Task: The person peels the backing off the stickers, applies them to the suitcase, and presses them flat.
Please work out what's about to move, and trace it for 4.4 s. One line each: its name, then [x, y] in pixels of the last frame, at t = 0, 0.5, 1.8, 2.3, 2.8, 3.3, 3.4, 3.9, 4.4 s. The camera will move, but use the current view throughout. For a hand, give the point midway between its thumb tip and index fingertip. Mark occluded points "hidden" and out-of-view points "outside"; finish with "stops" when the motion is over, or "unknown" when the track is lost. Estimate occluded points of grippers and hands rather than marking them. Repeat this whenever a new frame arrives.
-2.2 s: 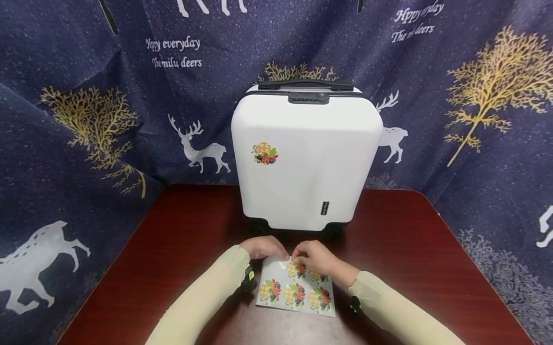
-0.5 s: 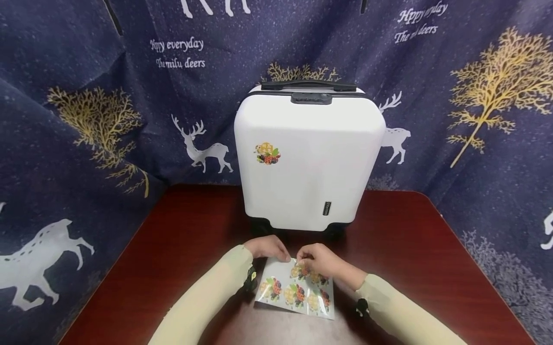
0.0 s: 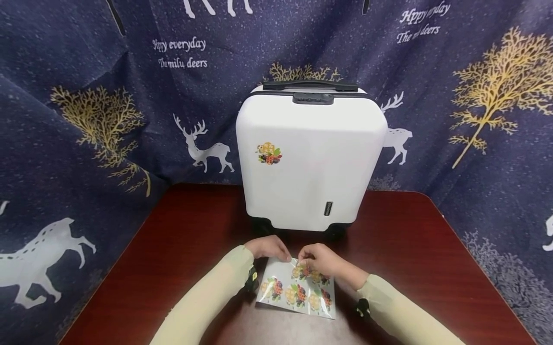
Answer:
fruit-design sticker: [302, 272] [305, 274] [305, 257] [305, 243] [308, 218] [308, 199] [307, 197] [307, 182] [309, 171]
right hand: [299, 264] [301, 265] [309, 252] [313, 238] [316, 215] [317, 196] [317, 193] [317, 178] [320, 167]

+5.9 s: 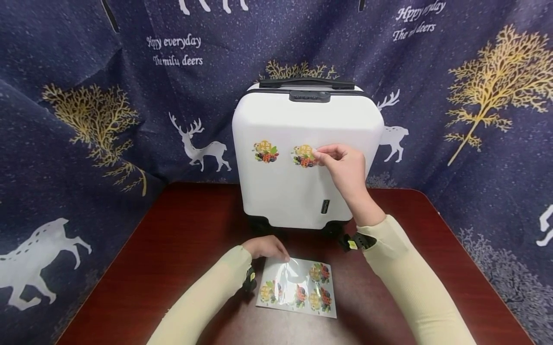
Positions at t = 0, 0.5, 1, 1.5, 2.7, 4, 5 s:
right hand: [315, 151] [315, 150] [316, 149] [315, 149] [317, 152] [312, 220] [313, 262]

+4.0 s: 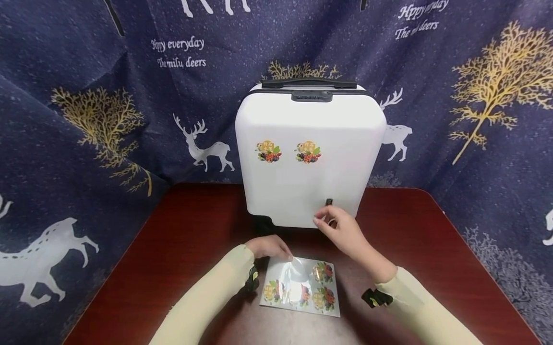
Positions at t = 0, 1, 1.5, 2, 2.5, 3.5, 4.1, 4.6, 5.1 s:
left hand: [290, 262] [290, 262] [290, 261] [291, 261] [294, 260] [309, 262] stops
right hand: [314, 219] [316, 262] stops

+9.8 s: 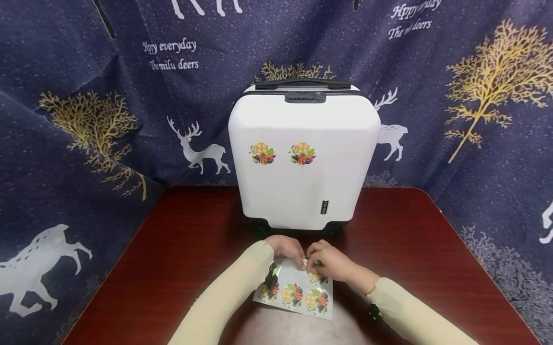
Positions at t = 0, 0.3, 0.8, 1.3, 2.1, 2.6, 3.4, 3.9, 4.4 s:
right hand: [309, 271] [311, 272] [313, 268] [315, 268] [316, 267] [315, 268] [316, 269] stops

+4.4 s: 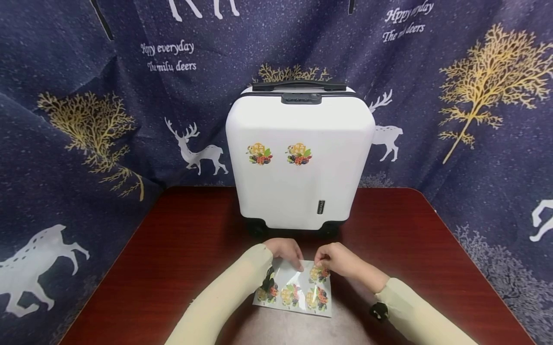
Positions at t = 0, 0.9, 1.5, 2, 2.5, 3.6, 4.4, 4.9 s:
fruit-design sticker: [320, 273] [324, 266] [326, 253] [329, 243] [334, 223] [337, 186] [339, 163] [340, 158]
right hand: [316, 267] [323, 258] [327, 245] [332, 236] [338, 216] [343, 178] [349, 156] [350, 152]

